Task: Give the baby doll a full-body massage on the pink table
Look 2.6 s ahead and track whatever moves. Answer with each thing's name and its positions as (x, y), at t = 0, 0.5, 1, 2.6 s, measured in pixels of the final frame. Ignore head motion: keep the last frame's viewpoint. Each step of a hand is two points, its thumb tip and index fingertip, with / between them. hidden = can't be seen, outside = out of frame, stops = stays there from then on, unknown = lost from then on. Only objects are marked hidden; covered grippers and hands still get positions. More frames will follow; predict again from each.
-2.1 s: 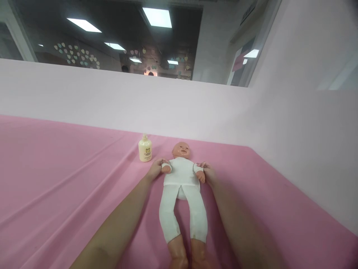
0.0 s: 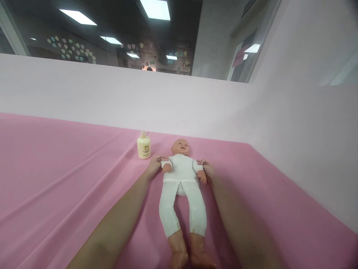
left hand: (166, 163)/(166, 158) (164, 158)/(162, 152) (166, 160)/(163, 151) (167, 161)/(166, 156)
right hand: (199, 164)/(201, 165) (199, 162)/(199, 155) (198, 162)/(196, 162) (198, 164)/(197, 161)

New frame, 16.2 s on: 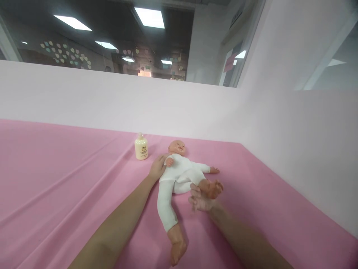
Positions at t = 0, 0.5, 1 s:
left hand: (165, 162)/(169, 156) (160, 157)/(160, 154) (166, 165)/(174, 159)
right hand: (211, 183)/(196, 194) (197, 211)/(188, 216) (199, 177)/(191, 190)

